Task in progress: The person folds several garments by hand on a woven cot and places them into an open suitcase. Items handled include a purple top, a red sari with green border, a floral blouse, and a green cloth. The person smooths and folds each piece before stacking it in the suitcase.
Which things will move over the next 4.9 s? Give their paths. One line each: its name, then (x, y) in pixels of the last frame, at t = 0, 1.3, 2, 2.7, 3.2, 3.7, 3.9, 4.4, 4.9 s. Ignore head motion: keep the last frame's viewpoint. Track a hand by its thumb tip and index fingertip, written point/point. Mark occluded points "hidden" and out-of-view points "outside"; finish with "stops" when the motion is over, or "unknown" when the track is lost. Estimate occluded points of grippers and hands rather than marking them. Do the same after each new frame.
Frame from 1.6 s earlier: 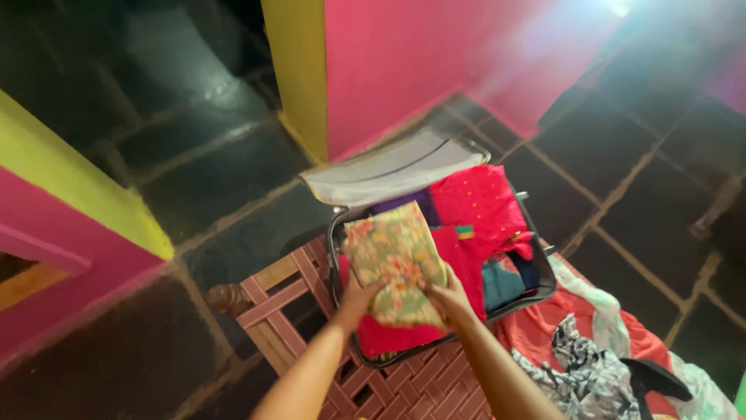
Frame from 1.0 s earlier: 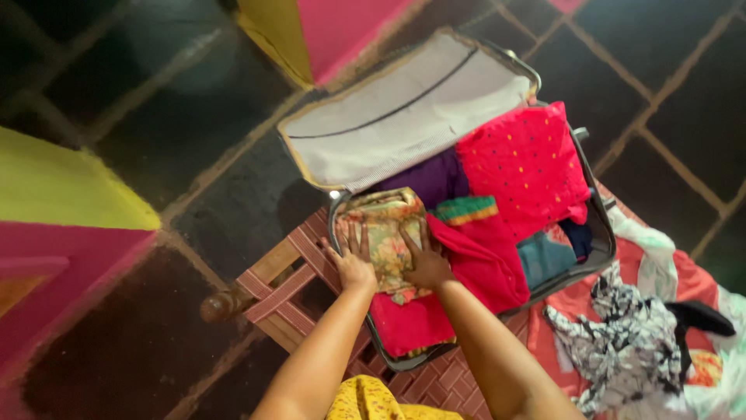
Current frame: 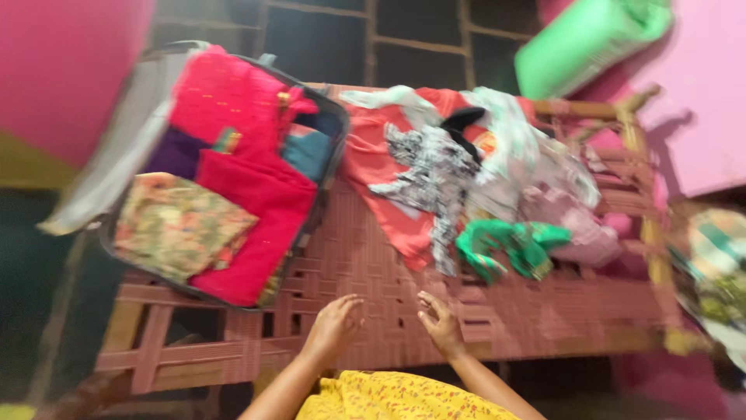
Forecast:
green cloth blouse: (509, 246) (509, 246) (474, 263) (520, 260) (527, 267) (510, 242) (500, 236) (516, 235) (516, 266)
left hand: (362, 321)/(359, 301) (456, 295)/(453, 285) (536, 257)/(543, 239) (597, 249)/(598, 219) (623, 235)/(614, 227) (731, 213)/(710, 206) (706, 209)/(684, 205) (550, 235)/(542, 232) (592, 287)/(583, 275)
right hand: (420, 314)/(420, 296) (479, 292)/(478, 277) (579, 248)/(565, 226) (620, 251)/(616, 209) (639, 246)/(623, 205) (582, 273)/(579, 246) (590, 258)/(586, 247) (644, 213)/(641, 206) (625, 224)/(619, 218)

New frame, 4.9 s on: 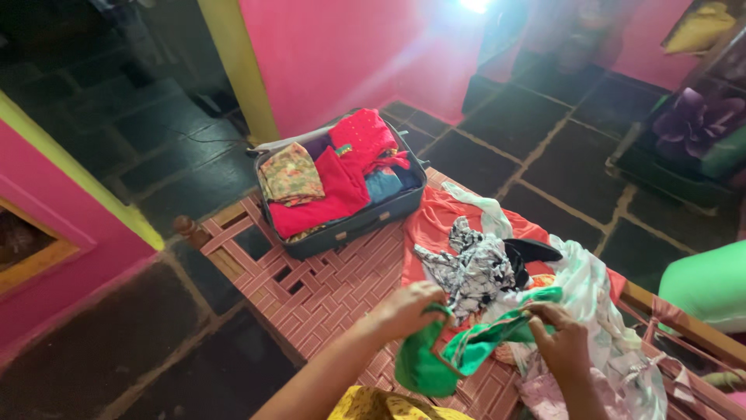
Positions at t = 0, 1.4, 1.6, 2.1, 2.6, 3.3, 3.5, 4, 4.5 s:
green cloth blouse: (455, 344) (333, 297) (338, 295) (351, 288) (369, 270) (398, 260) (397, 248) (376, 237) (354, 240)
left hand: (443, 318)/(444, 306) (339, 264)/(343, 256) (332, 268)/(334, 253) (322, 250)/(324, 231) (363, 227)/(375, 213) (376, 234)/(393, 233) (372, 230)/(393, 227) (365, 230)/(356, 199) (348, 232)/(349, 223)
right hand: (530, 316)/(528, 307) (352, 277)/(360, 254) (359, 276)/(364, 259) (389, 270)/(391, 262) (390, 288)/(398, 268) (434, 243)/(427, 240) (432, 232)/(426, 229) (413, 225)/(410, 225) (388, 219)/(385, 221)

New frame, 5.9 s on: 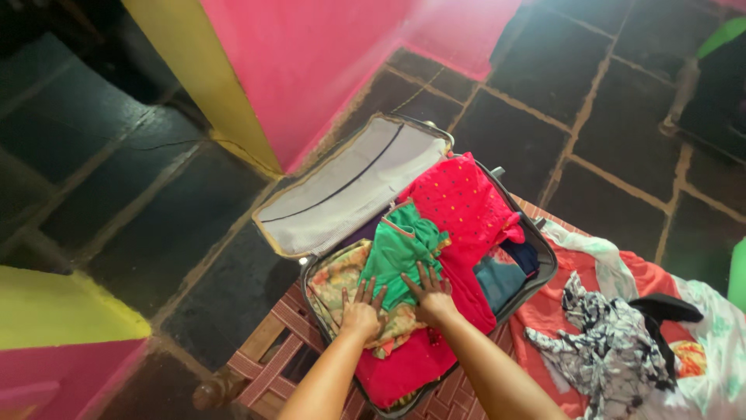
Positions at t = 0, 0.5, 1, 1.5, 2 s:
left hand: (388, 319)/(385, 285) (411, 386)/(407, 345) outside outside outside
right hand: (413, 311)/(403, 275) (468, 400)/(474, 362) outside outside outside

